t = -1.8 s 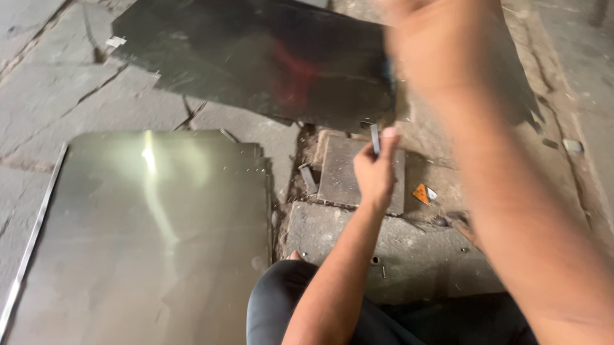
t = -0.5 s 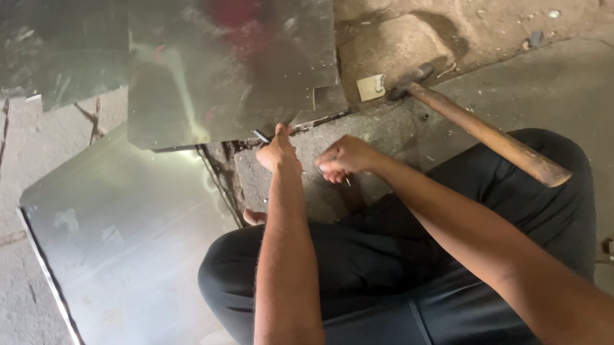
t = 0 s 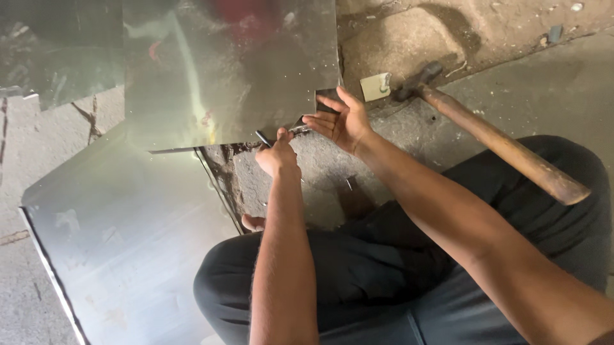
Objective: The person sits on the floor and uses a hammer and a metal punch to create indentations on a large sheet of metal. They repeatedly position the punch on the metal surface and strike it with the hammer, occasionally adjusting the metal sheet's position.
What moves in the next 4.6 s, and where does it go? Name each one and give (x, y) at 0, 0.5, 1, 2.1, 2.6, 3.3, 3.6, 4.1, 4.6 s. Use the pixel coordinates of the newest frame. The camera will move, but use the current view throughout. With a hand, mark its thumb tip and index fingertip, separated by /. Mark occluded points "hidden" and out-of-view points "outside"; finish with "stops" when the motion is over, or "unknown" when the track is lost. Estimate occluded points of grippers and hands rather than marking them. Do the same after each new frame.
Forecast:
ball-peen hammer with wooden handle: (489, 136) (489, 136) (489, 136) (489, 136) (489, 136) (489, 136) (434, 88) (330, 106) (321, 95)
steel punch: (266, 141) (269, 144) (262, 85) (279, 76) (280, 75) (281, 70) (286, 71) (290, 76) (291, 85)
large metal sheet with notched corners: (230, 65) (240, 60) (202, 84) stops
left hand: (281, 127)/(281, 133) (279, 132)/(284, 144) (273, 76)/(271, 68) (291, 74)/(285, 76) (293, 73)/(288, 77) (292, 70)/(294, 74) (296, 71)/(295, 73) (301, 76)/(299, 73) (300, 83)/(299, 81)
right hand: (341, 87)/(316, 97) (348, 82)/(321, 96) (351, 154)/(345, 142) (343, 136)/(344, 116) (345, 137)/(345, 116) (404, 99)/(419, 63) (432, 102)/(439, 101) (325, 91)/(350, 130) (324, 94)/(350, 131)

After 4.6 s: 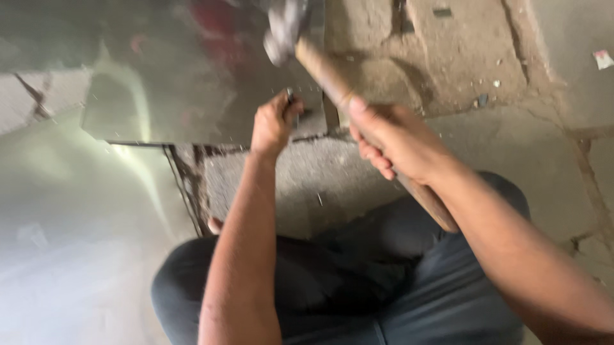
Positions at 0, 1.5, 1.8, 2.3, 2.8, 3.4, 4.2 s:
ball-peen hammer with wooden handle: (353, 107) (422, 138) stops
steel punch: (289, 100) (299, 93) (305, 101) (274, 63) (241, 45) (263, 53) (290, 68)
small thin metal rivet: (319, 199) (319, 199) (320, 200) (311, 151) (301, 96) (304, 105) hidden
left hand: (299, 100)/(296, 98) (303, 96)/(297, 93) (307, 100)/(298, 100) (288, 64)/(283, 70) (257, 43)/(259, 49) (276, 55)/(274, 69) (306, 71)/(289, 74)
right hand: (360, 106)/(365, 144) (316, 184)/(321, 179) (317, 196)/(321, 191) (319, 193)/(321, 187) (309, 99)/(309, 94) (308, 103)/(307, 97) (329, 165)/(330, 159)

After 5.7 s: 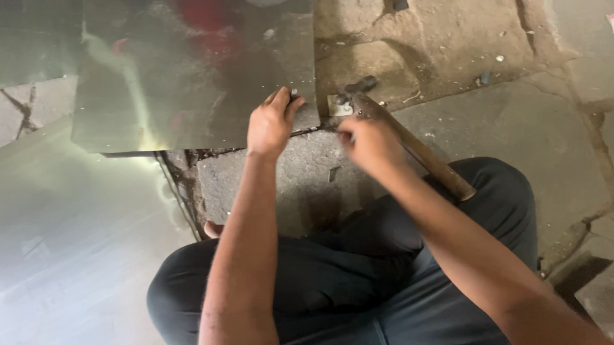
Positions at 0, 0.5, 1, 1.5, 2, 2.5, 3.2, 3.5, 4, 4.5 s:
ball-peen hammer with wooden handle: (408, 141) (408, 141) (408, 141) (408, 141) (408, 141) (408, 141) (382, 98) (365, 112) (433, 131) (433, 131)
steel punch: (293, 96) (230, 58) (269, 84) (270, 82) (279, 76) (280, 74) (293, 88) (288, 92) (288, 90) (258, 68)
large metal sheet with notched corners: (197, 69) (197, 69) (197, 69) (198, 68) (209, 51) (205, 68) stops
small thin metal rivet: (329, 176) (307, 126) hidden hidden hidden (331, 177) (333, 175) (333, 175) (333, 175) (323, 160)
left hand: (295, 95)/(288, 95) (247, 53)/(247, 62) (291, 100)/(267, 98) (287, 95)/(268, 97) (293, 92)/(278, 89) (294, 76)/(288, 79) (307, 92)/(297, 91) (304, 91)/(298, 93) (296, 85)/(290, 90) (270, 63)/(272, 77)
right hand: (344, 141)/(349, 134) (319, 123)/(318, 121) (308, 91)/(303, 86) (319, 88)/(320, 89) (316, 83)/(314, 82) (332, 167)/(345, 168) (386, 103)/(385, 133) (365, 111)/(378, 141) (340, 146)/(343, 140) (328, 151)/(326, 147)

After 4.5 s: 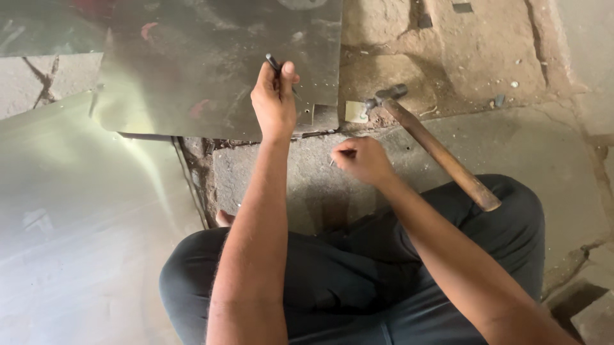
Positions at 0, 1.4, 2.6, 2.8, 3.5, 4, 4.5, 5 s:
steel punch: (274, 66) (287, 100) (234, 111) (225, 113) (243, 129) (257, 149) (295, 170) (266, 65)
large metal sheet with notched corners: (219, 62) (223, 29) (148, 59) (121, 51) (110, 78) (134, 58) (136, 65) (146, 92)
left hand: (288, 62)/(287, 77) (308, 110)/(290, 117) (129, 101)/(146, 113) (222, 104)/(233, 117) (257, 113)/(259, 125) (270, 137)/(271, 152) (276, 115)/(291, 132) (284, 57)/(282, 64)
right hand: (335, 155)/(333, 151) (332, 124)/(344, 130) (343, 185)/(350, 178) (335, 176)/(339, 166) (310, 106)/(303, 102) (306, 98)/(294, 102) (303, 102)/(294, 101) (340, 108)/(328, 106)

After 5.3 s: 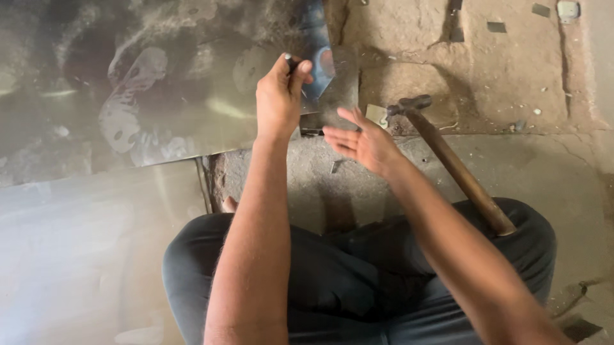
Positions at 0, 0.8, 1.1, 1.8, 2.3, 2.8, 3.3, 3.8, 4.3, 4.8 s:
ball-peen hammer with wooden handle: (455, 166) (455, 166) (455, 166) (455, 166) (455, 166) (455, 166) (435, 109) (430, 101) (398, 137) (412, 126)
steel punch: (290, 64) (301, 75) (300, 76) (299, 76) (299, 76) (308, 77) (313, 76) (315, 90) (319, 93) (318, 86)
large metal sheet with notched corners: (153, 77) (162, 82) (165, 82) (171, 84) (174, 84) (171, 69) stops
left hand: (308, 62)/(303, 72) (317, 76)/(310, 83) (315, 77)/(310, 84) (316, 76)/(310, 85) (317, 76)/(310, 86) (325, 79)/(318, 85) (328, 80)/(321, 81) (328, 88)/(319, 95) (331, 94)/(322, 99) (331, 90)/(327, 92)
right hand: (358, 110)/(341, 113) (322, 111)/(316, 111) (321, 112)/(315, 113) (321, 112)/(316, 113) (323, 112)/(317, 113) (389, 129)/(402, 105) (442, 134)/(428, 151) (421, 138)/(412, 160) (383, 136)/(387, 162) (386, 123)/(393, 152)

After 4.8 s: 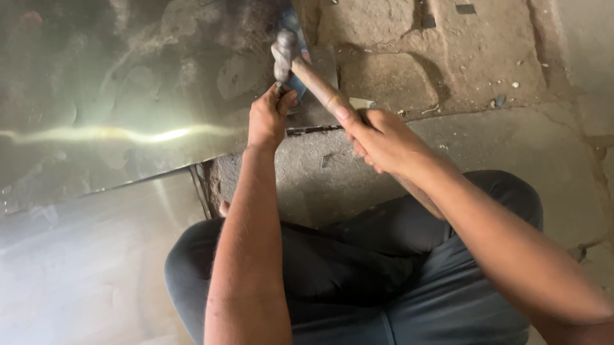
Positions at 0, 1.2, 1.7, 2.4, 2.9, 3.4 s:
ball-peen hammer with wooden handle: (345, 113) (382, 108) (419, 158) stops
steel punch: (279, 90) (279, 91) (234, 63) (210, 55) hidden hidden
large metal sheet with notched corners: (144, 86) (144, 86) (144, 86) (144, 86) (117, 75) (156, 91)
left hand: (293, 92)/(289, 95) (283, 92)/(278, 92) (257, 57)/(261, 75) (215, 48)/(223, 60) (140, 108)/(141, 100) (115, 107)/(109, 104)
right hand: (339, 115)/(353, 141) (370, 122)/(378, 110) (312, 167)/(317, 165) (303, 102)/(301, 98) (298, 98)/(309, 96) (318, 117)/(328, 117)

